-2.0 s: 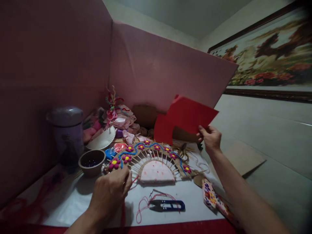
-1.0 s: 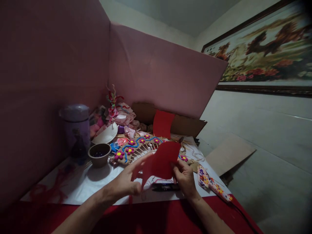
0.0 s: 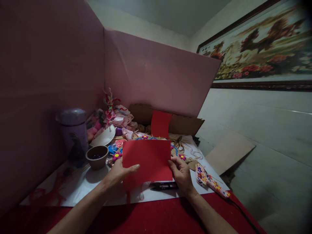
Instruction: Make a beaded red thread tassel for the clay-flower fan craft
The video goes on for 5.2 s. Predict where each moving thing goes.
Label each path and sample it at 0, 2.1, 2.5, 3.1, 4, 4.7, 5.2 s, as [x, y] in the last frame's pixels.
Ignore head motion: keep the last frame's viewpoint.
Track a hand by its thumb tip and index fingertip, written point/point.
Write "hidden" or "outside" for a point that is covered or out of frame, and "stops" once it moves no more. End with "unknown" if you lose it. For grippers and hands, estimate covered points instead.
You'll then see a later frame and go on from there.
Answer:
red paper sheet: [147, 161] [129, 147] [132, 150] [135, 150] stops
large gold-handled scissors: [177, 143] [187, 140] [189, 145] [198, 165] [185, 193] stops
left hand: [141, 163]/[140, 159] [124, 150]/[121, 147] [129, 152]/[124, 150] [131, 154]/[127, 150] stops
right hand: [168, 160]/[167, 164] [181, 134]/[183, 135] unknown

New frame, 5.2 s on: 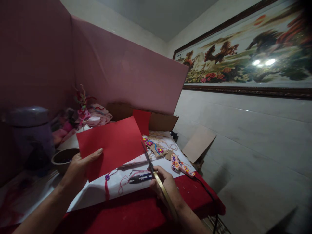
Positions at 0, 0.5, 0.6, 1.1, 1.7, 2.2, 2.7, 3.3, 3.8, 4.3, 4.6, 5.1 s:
red paper sheet: [112, 147] [111, 146] [111, 146] [111, 147] [112, 147] [113, 148] [112, 148] [117, 153] [118, 154] [118, 154] [120, 158] [121, 159]
left hand: [107, 152]/[103, 147] [107, 152]/[103, 147] [106, 151]/[103, 147] [106, 151]/[102, 147] [105, 152]/[102, 148] [106, 152]/[104, 149] [106, 153]/[103, 149] [108, 158]/[106, 152] [110, 158]/[108, 153] [110, 157]/[109, 154] [111, 160]/[111, 157] [114, 160]/[112, 159]
right hand: [149, 183]/[148, 174] [149, 182]/[148, 175] [149, 182]/[148, 174] [148, 183]/[147, 174] [147, 183]/[148, 177] [143, 184]/[147, 176] [145, 185]/[148, 177] [152, 178]/[147, 174] [147, 180]/[148, 178] [151, 179]/[148, 179] [150, 175]/[150, 178] [149, 174]/[150, 177]

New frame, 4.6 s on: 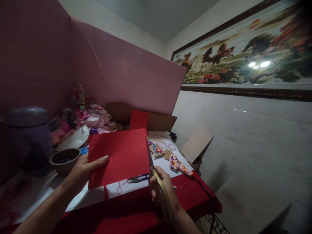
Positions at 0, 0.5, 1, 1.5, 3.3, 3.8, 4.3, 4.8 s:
red paper sheet: [119, 157] [120, 159] [121, 161] [122, 165] [139, 125] [138, 129] stops
large gold-handled scissors: [155, 172] [154, 171] [155, 171] [158, 170] hidden [163, 149] [163, 149] [133, 154]
narrow red paper strip: hidden hidden hidden hidden [144, 169] [143, 167] [144, 157] [121, 149]
left hand: [110, 160]/[110, 156] [113, 159]/[111, 159] [114, 160]/[112, 160] [117, 163]/[116, 161] [135, 121]/[132, 116] [150, 160]/[143, 166] [148, 152]/[145, 157] [126, 154]/[123, 156]
right hand: [149, 175]/[148, 177] [148, 173]/[149, 176] [148, 172]/[150, 177] [153, 170]/[153, 175] unknown

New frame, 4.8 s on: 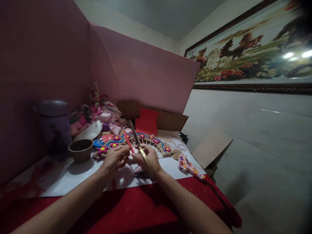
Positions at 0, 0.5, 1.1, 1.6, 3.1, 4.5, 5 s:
large gold-handled scissors: [140, 149] [146, 152] [145, 155] [148, 155] [142, 166] stops
narrow red paper strip: [129, 144] [132, 151] [133, 152] [132, 156] [130, 150] stops
left hand: [133, 147]/[130, 149] [132, 150]/[130, 152] [130, 148]/[128, 150] [129, 147]/[126, 149] [127, 144]/[123, 148] [127, 144]/[125, 147] [125, 142]/[123, 146]
right hand: [133, 154]/[137, 148] [137, 158]/[140, 151] [136, 164]/[138, 155] [146, 155]/[143, 154] [135, 170]/[139, 171] [134, 172]/[138, 170] [130, 175]/[137, 171]

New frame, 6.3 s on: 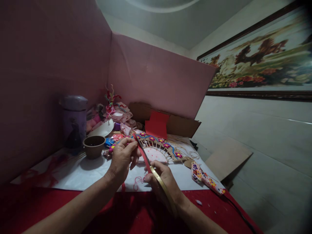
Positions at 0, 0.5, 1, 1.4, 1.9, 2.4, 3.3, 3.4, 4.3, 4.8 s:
large gold-handled scissors: [152, 169] [153, 168] [161, 162] [164, 160] [166, 158] [196, 150] [178, 143] [178, 144] hidden hidden
narrow red paper strip: [142, 152] [142, 153] [138, 150] [139, 151] [140, 154] [140, 158] [143, 159] [143, 160] [140, 145] [139, 151]
left hand: [139, 141]/[136, 145] [140, 142]/[135, 146] [133, 138]/[130, 140] [133, 140]/[130, 142] [134, 141]/[130, 143] [135, 143]/[131, 145] [138, 143]/[133, 146] [137, 143]/[133, 146] [137, 141]/[135, 143] [134, 139]/[131, 141]
right hand: [143, 176]/[147, 174] [144, 173]/[149, 173] [154, 158]/[152, 163] [154, 157]/[155, 157] [162, 152]/[158, 161] [188, 155]/[190, 154] [178, 144]/[180, 141] [178, 142]/[180, 140] [145, 158]/[147, 166] [143, 160]/[146, 167]

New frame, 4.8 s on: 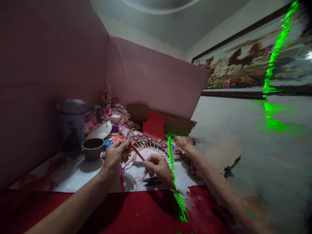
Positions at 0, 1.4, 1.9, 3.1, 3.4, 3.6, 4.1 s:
narrow red paper strip: [137, 152] [161, 149] [154, 144] [148, 159] [170, 158] [172, 157] [172, 160]
left hand: [133, 140]/[130, 143] [150, 161]/[151, 162] [151, 162]/[151, 164] [150, 160]/[147, 165] [150, 159]/[150, 159] stops
right hand: [142, 161]/[145, 167] [151, 155]/[150, 155] [152, 157]/[151, 156] [150, 157]/[149, 159] stops

